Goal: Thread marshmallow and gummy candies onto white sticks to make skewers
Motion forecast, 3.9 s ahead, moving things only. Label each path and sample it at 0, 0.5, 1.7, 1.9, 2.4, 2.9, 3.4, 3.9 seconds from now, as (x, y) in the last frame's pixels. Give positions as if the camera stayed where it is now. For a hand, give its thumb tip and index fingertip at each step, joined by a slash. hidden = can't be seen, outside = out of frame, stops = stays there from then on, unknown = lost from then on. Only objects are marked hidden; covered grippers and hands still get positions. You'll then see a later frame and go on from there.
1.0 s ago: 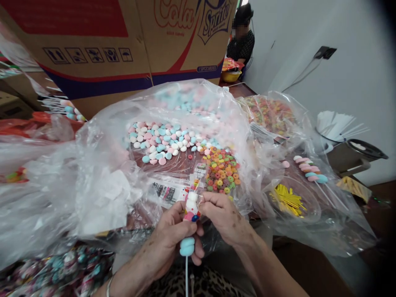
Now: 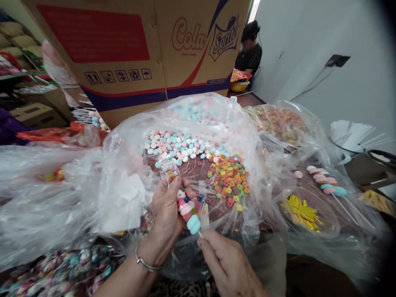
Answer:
marshmallow and gummy candy skewer: (188, 213) (191, 201) (196, 196) (192, 199) (187, 203) (193, 193) (192, 201) (189, 201)
clear printed candy wrapper: (179, 191) (176, 180) (179, 181) (181, 182) (181, 183) (187, 187) (185, 191) (180, 186)
left hand: (188, 176)/(182, 181) (178, 166)/(177, 170) (185, 167)/(184, 172) (186, 167)/(184, 173) (176, 164)/(182, 169) (186, 173)/(188, 174) (184, 160)/(181, 171) (180, 165)/(181, 170)
right hand: (201, 242)/(204, 260) (205, 228)/(197, 239) (212, 220)/(203, 214) (206, 224)/(197, 217) (199, 233)/(196, 238) (202, 217)/(203, 229) (202, 223)/(202, 235) (208, 217)/(200, 212)

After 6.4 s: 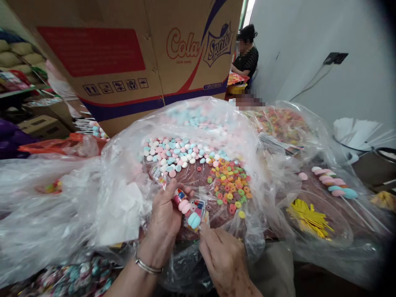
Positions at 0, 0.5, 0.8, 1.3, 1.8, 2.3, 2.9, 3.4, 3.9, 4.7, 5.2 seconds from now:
marshmallow and gummy candy skewer: (187, 210) (191, 216) (191, 224) (192, 217) (193, 208) (189, 198) (188, 196) (187, 207) (187, 204) (185, 201) (193, 189)
clear printed candy wrapper: (178, 196) (177, 205) (178, 215) (175, 199) (182, 192) (184, 194) (186, 194) (184, 203) (184, 201) (184, 198) (192, 188)
left hand: (176, 179)/(178, 184) (182, 187)/(182, 197) (187, 196)/(183, 205) (160, 183)/(178, 179) (194, 180)/(191, 187) (204, 191)/(199, 192) (197, 176)/(192, 183) (175, 168)/(174, 175) (168, 169)/(170, 176) (195, 180)/(188, 190) (213, 202)/(205, 201)
right hand: (209, 232)/(198, 224) (213, 243)/(201, 237) (213, 254)/(201, 247) (210, 242)/(206, 252) (207, 234)/(202, 241) (206, 230)/(202, 230) (206, 232)/(199, 241) (212, 240)/(203, 242) (207, 232)/(204, 245) (204, 226)/(200, 239) (205, 216)/(197, 220)

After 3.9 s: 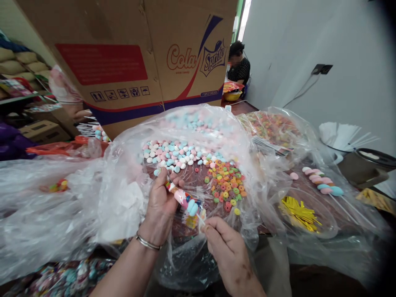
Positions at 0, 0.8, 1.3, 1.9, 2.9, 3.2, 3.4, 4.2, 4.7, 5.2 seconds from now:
marshmallow and gummy candy skewer: (184, 200) (183, 197) (190, 186) (189, 186) (193, 192) (194, 189) (195, 190) (206, 186) (185, 225) (188, 213)
clear printed candy wrapper: (182, 198) (182, 194) (189, 186) (189, 185) (193, 189) (194, 188) (196, 187) (206, 186) (186, 225) (189, 213)
left hand: (167, 169)/(169, 174) (191, 177)/(185, 187) (208, 197)/(201, 197) (197, 198)/(198, 207) (204, 211)/(203, 228) (204, 212)/(201, 230) (202, 209)/(198, 227) (200, 227)/(205, 214) (190, 236)/(189, 235) (197, 222)/(195, 214)
right hand: (203, 225)/(200, 238) (200, 220)/(197, 233) (201, 211)/(194, 216) (207, 216)/(200, 209) (202, 205)/(205, 210) (203, 204)/(204, 212) (203, 205)/(205, 218) (201, 208)/(197, 218) (194, 236)/(205, 251) (214, 201)/(209, 194)

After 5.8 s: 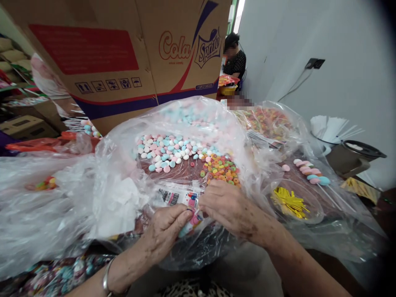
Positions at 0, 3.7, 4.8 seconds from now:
marshmallow and gummy candy skewer: (184, 229) (207, 224) (196, 232)
clear printed candy wrapper: (186, 228) (207, 225) (194, 235)
right hand: (203, 204)/(203, 213) (232, 203)/(224, 205) (213, 222)/(206, 219)

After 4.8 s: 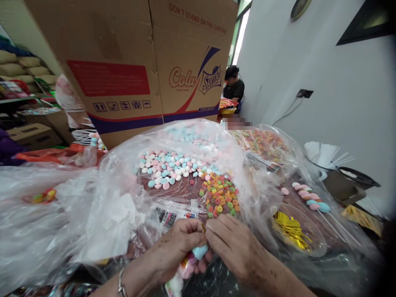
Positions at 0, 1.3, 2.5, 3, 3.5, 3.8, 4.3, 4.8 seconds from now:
marshmallow and gummy candy skewer: (193, 258) (199, 200) outside hidden hidden hidden hidden hidden
clear printed candy wrapper: (191, 262) (199, 200) outside hidden hidden hidden hidden hidden
gold twist tie: (204, 227) (204, 186) hidden hidden hidden hidden hidden hidden
crumpled white tissue: (123, 210) (123, 210) (123, 210) (123, 210) (123, 210) (125, 218) (135, 215) (137, 221)
left hand: (215, 240)/(210, 244) (202, 201)/(206, 215) outside (78, 275)/(91, 274) (116, 216)/(122, 212) (114, 211)/(129, 208) (120, 214)/(135, 208) (122, 227)/(128, 214)
right hand: (211, 247)/(204, 243) (207, 192)/(202, 200) (133, 261)/(131, 243) (149, 225)/(151, 237) (134, 249)/(126, 252) (144, 230)/(138, 225) (143, 216)/(142, 222) (137, 221)/(139, 226)

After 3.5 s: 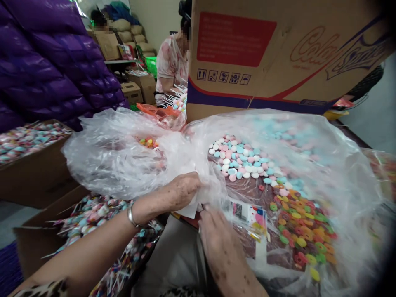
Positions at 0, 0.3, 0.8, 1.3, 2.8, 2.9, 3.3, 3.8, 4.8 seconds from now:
crumpled white tissue: (203, 190) (202, 191) (204, 190) (220, 203) (225, 244) (217, 224) (202, 234) (176, 214) (202, 187)
left hand: (202, 187)/(210, 187) (197, 181)/(209, 185) (194, 183)/(206, 185) (213, 205)/(219, 195) (209, 253)/(208, 246) (212, 239)/(209, 227) (199, 237)/(210, 239) (171, 215)/(179, 216) (184, 220)/(192, 214)
right hand: (204, 223)/(196, 220) (210, 208)/(205, 201) (213, 196)/(209, 200) (221, 204)/(216, 207) unknown

